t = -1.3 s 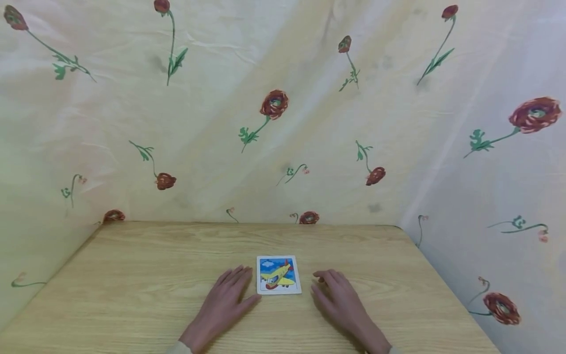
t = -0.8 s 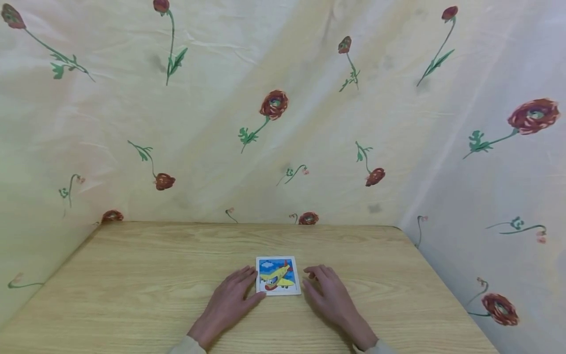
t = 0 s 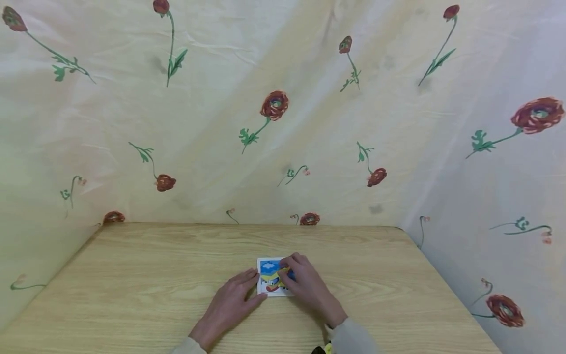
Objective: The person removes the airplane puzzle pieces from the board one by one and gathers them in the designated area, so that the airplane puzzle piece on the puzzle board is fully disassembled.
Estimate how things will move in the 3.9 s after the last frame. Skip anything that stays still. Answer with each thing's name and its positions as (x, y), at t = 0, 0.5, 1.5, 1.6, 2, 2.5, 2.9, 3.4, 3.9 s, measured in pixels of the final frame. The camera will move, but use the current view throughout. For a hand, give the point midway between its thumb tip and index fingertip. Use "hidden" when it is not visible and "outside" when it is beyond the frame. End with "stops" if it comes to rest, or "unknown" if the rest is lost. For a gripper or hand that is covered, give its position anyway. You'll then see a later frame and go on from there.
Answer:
right hand: (288, 270) (278, 268) (272, 266) stops

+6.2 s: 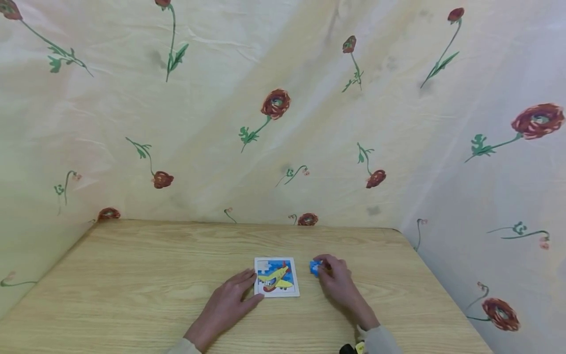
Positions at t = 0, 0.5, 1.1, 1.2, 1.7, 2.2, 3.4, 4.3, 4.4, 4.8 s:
right hand: (325, 266) (325, 267) (325, 267) (325, 267) (302, 264) (284, 265) stops

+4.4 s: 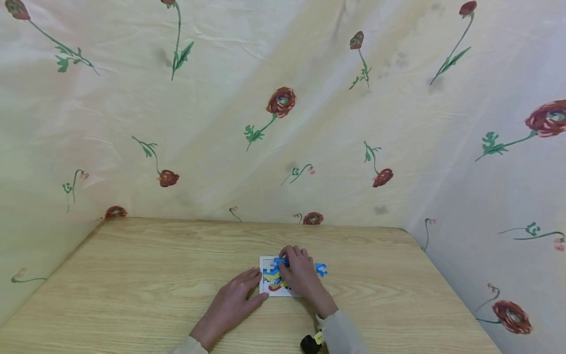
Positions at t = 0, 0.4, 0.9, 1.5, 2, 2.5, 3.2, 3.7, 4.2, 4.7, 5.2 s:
blue sky puzzle piece: (279, 263) (279, 262) (280, 262) (279, 262) (280, 262) (290, 260) (313, 262) (327, 263) (337, 265) (342, 267) (343, 268)
right hand: (288, 260) (290, 261) (291, 262) (290, 261) (290, 259) (302, 258) (324, 260) (338, 263) (350, 264) (355, 265) (356, 267)

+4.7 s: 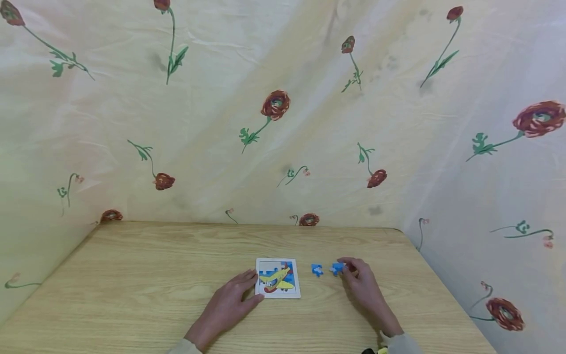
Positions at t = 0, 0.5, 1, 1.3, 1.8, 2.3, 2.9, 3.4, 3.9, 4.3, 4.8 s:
right hand: (351, 266) (351, 268) (349, 269) (348, 270) (344, 265) (323, 266) (305, 267) (300, 267) (299, 267) (300, 262) (299, 261)

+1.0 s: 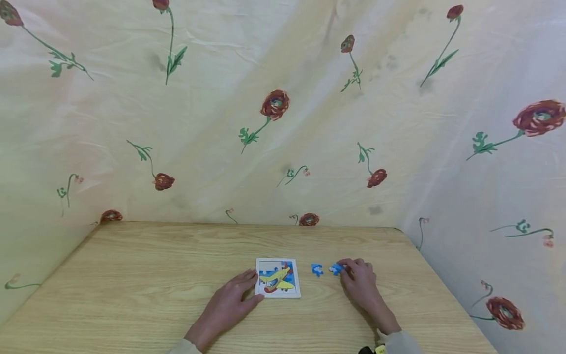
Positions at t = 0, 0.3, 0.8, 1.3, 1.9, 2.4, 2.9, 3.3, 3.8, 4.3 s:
right hand: (349, 269) (348, 270) (344, 265) (323, 265) (305, 267) (300, 267) (299, 266) (300, 262) stops

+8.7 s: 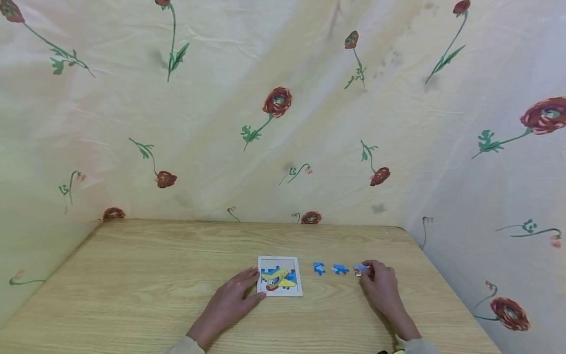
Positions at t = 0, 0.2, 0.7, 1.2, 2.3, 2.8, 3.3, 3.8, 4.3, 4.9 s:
right hand: (373, 269) (373, 272) (373, 270) (365, 268) (313, 272) (299, 271) (287, 273) (282, 274) stops

